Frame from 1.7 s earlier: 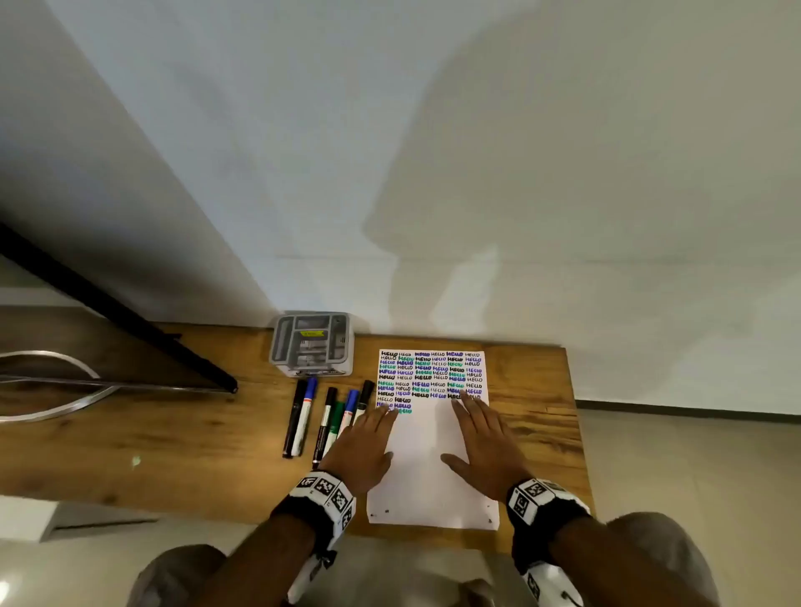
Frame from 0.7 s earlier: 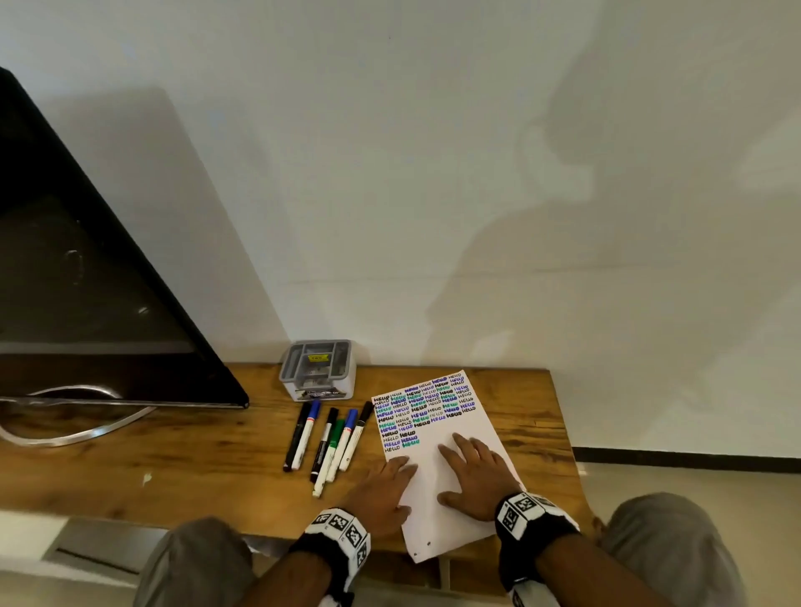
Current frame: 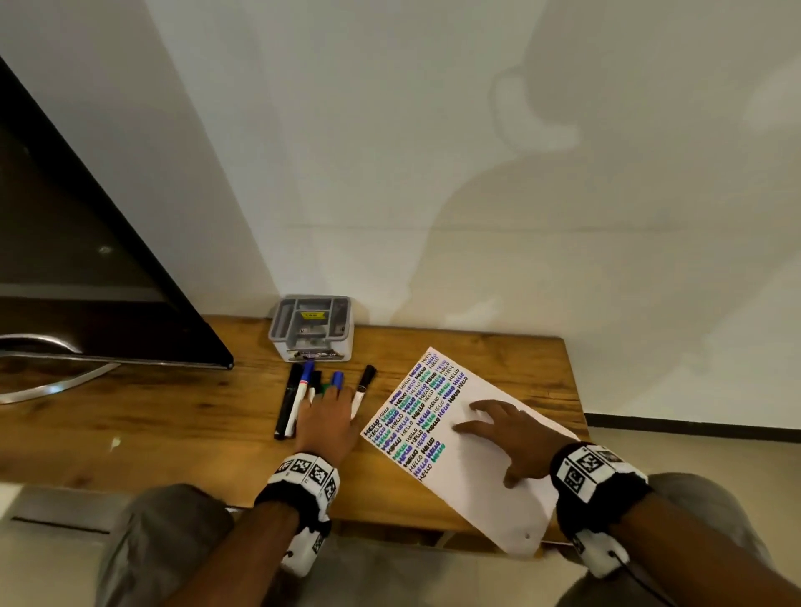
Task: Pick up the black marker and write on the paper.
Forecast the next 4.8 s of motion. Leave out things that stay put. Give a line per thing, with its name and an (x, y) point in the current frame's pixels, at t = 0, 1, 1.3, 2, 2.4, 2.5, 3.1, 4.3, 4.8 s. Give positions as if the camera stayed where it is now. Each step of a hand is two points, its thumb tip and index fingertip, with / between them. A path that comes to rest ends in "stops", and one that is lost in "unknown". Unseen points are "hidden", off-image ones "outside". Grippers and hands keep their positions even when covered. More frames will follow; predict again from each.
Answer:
black marker with white barrel: (359, 393) (398, 399) (424, 410) (408, 426) (428, 411) (434, 402) (476, 365) (480, 398) (458, 434)
black marker cap: (368, 374) (400, 370) (398, 381) (382, 418) (377, 407) (377, 408) (459, 365) (490, 362) (490, 362)
left hand: (356, 415)/(348, 389) (401, 426)/(380, 367) (391, 407)/(388, 382) (387, 422)/(391, 417) (371, 410)/(376, 406) (371, 412)/(376, 409) (388, 440)/(397, 408) (402, 442)/(400, 404) (398, 451)/(398, 414)
right hand: (505, 484)/(457, 423) (393, 390)/(382, 395) (409, 394)/(397, 401) (393, 423)/(392, 422) (407, 416)/(407, 413) (409, 407)/(408, 407) (454, 370)/(463, 364) (451, 405)/(440, 381) (430, 438)/(430, 428)

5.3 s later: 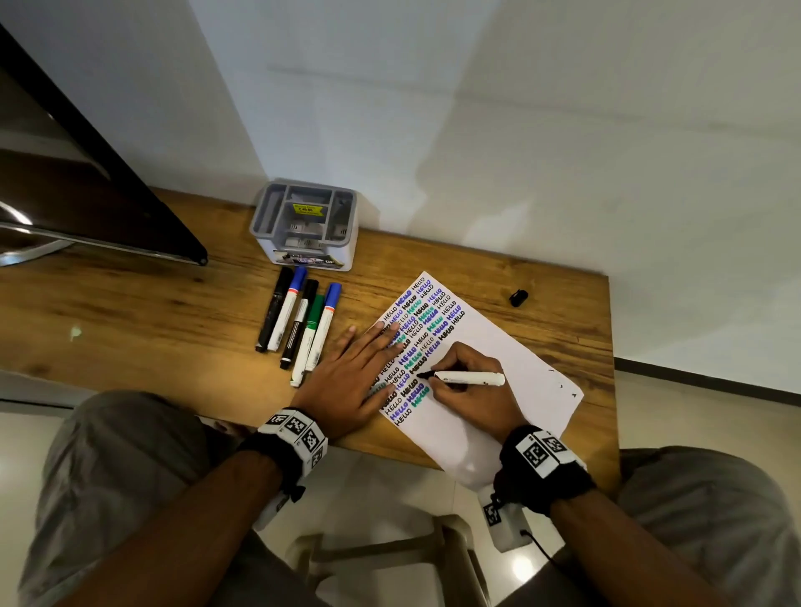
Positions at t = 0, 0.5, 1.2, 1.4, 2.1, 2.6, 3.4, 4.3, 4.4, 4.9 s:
black marker with white barrel: (463, 377) (462, 375) (459, 374) (462, 375) (465, 373) (464, 372) (472, 370) (475, 368) (473, 367) (532, 328)
left hand: (395, 384)/(400, 341) (398, 390)/(404, 346) (398, 389)/(403, 344) (398, 390)/(404, 345) (396, 392)/(411, 356) stops
right hand: (428, 381)/(434, 372) (428, 378)/(434, 368) (425, 378)/(431, 367) (427, 378)/(433, 368) (433, 374)/(440, 367) (433, 372)/(439, 364) (439, 372)/(448, 365) (441, 368)/(450, 364) (441, 368)/(449, 363) (499, 316)/(496, 317)

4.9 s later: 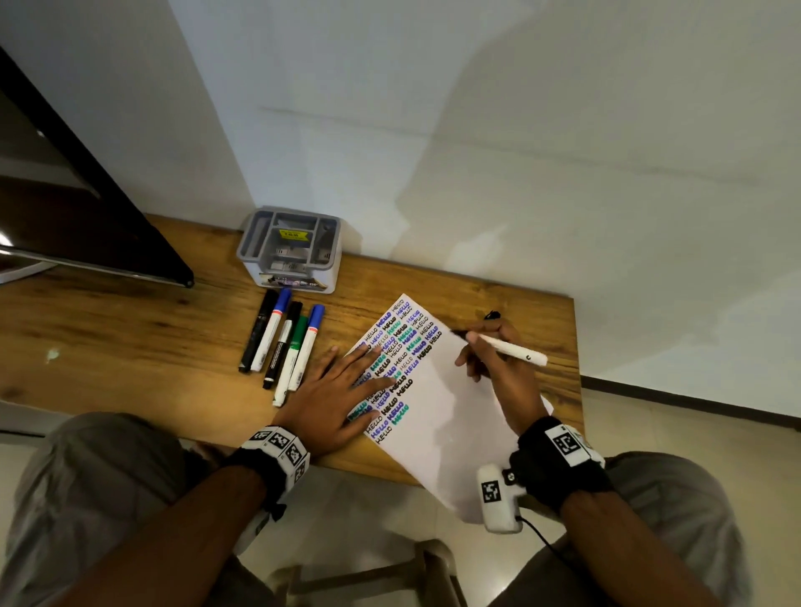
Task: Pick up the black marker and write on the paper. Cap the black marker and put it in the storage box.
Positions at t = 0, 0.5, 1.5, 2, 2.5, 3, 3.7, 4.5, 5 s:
black marker with white barrel: (503, 347) (510, 315) (441, 398) (484, 400) (455, 397) (439, 384) (362, 272) (315, 227) (312, 263)
black marker cap: (492, 317) (491, 318) (388, 392) (382, 385) (391, 393) (373, 391) (358, 241) (312, 211) (308, 261)
left hand: (377, 410)/(393, 374) (379, 406)/(391, 370) (378, 394)/(388, 381) (374, 388)/(377, 376) (378, 391)/(382, 380) (374, 390)/(370, 380) (318, 339)/(321, 311) (335, 401)/(349, 363) (313, 375)/(294, 360)
right hand: (473, 336)/(470, 337) (495, 327)/(495, 299) (391, 399)/(411, 360) (461, 369)/(428, 361) (421, 389)/(422, 383) (410, 374)/(407, 368) (362, 287)/(360, 274) (335, 207)/(331, 209) (361, 306)/(358, 311)

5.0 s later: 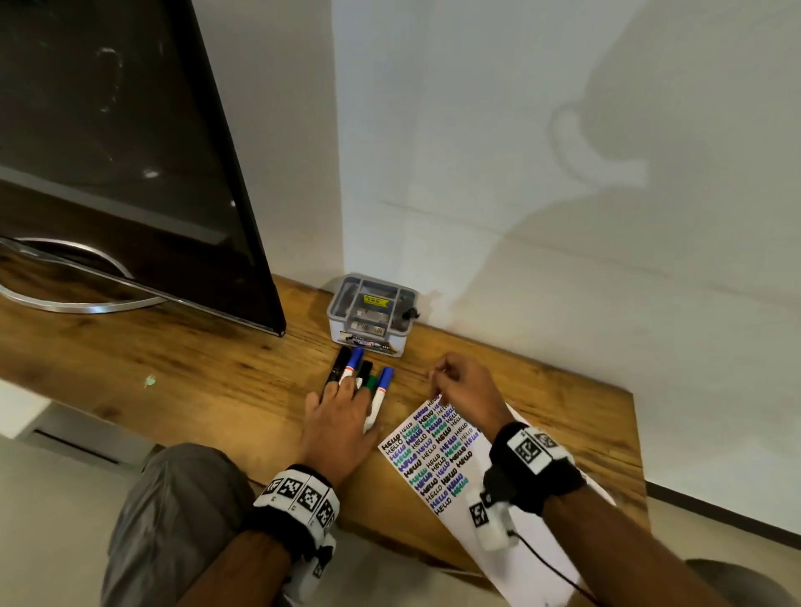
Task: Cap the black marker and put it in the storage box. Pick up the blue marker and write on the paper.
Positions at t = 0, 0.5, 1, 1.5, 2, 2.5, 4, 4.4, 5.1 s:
blue marker with white barrel: (377, 400) (408, 407) (452, 420) (452, 444) (479, 423) (553, 387) (519, 466) (506, 470) (505, 473)
blue marker cap: (386, 377) (428, 386) (434, 407) (437, 436) (434, 432) (530, 408) (549, 408) stops
left hand: (380, 435)/(365, 418) (399, 429)/(385, 423) (425, 406)/(432, 393) (438, 442)/(439, 437) (429, 435)/(431, 427) (432, 466)/(439, 428) (425, 462)/(435, 430) stops
right hand: (435, 373)/(432, 379) (416, 401)/(413, 409) (443, 418)/(434, 426) (445, 448)/(436, 432) (456, 432)/(457, 423) (534, 407)/(549, 413) (506, 457)/(499, 465) (481, 469)/(486, 465) (477, 472)/(485, 469)

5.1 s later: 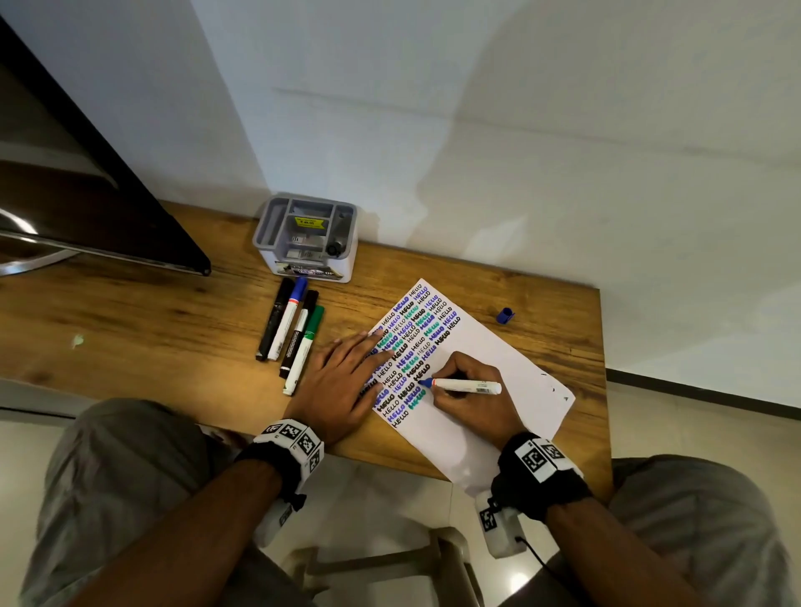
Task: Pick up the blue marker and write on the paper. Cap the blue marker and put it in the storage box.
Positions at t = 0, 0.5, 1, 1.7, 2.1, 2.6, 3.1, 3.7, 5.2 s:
blue marker with white barrel: (462, 386) (463, 384) (465, 383) (470, 380) (472, 378) (473, 377) (476, 373) (521, 317) (434, 361)
blue marker cap: (504, 315) (504, 315) (504, 315) (504, 315) (504, 315) (504, 315) (504, 315) (506, 315) (360, 361)
left hand: (379, 384)/(389, 351) (379, 384)/(389, 351) (379, 385)/(387, 351) (378, 385)/(388, 352) (379, 385)/(388, 351) (379, 385)/(388, 351) (379, 384)/(389, 351) (380, 384)/(389, 352) (367, 371)/(361, 349)
right hand: (431, 388)/(439, 385) (433, 387)/(441, 384) (436, 386)/(443, 385) (441, 382)/(447, 378) (442, 380)/(450, 378) (442, 379)/(450, 377) (449, 376)/(455, 376) (498, 322)/(501, 296) (407, 349)/(409, 352)

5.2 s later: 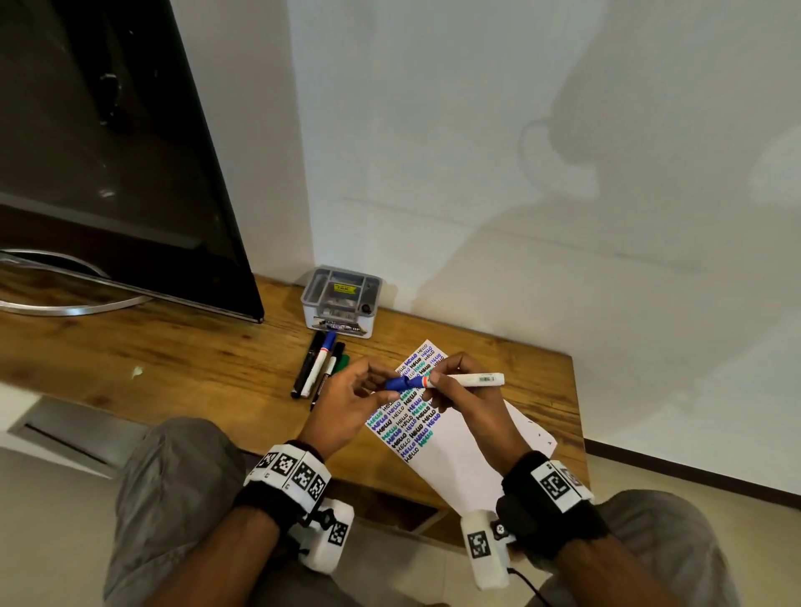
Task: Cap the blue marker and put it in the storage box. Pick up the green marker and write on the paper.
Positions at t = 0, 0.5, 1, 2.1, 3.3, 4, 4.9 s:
blue marker with white barrel: (456, 380) (430, 377) (419, 372) (370, 283) (374, 298) stops
blue marker cap: (396, 384) (386, 373) (381, 368) (379, 277) (375, 296) stops
green marker with white barrel: (335, 374) hidden hidden (325, 386) (462, 373) (433, 389) (478, 372)
green marker cap: (342, 363) hidden hidden (343, 363) (468, 341) (414, 383) (396, 367)
left hand: (397, 397)/(394, 378) (381, 379)/(381, 365) (378, 373)/(378, 361) (344, 371)/(336, 363) (391, 330)/(407, 337) (423, 385)/(425, 383) (399, 363)/(401, 365)
right hand: (433, 375)/(434, 378) (425, 377)/(414, 366) (417, 369)/(420, 373) (369, 292)/(366, 286) (458, 356)/(446, 357) (425, 390)/(415, 392) (472, 351)/(463, 367)

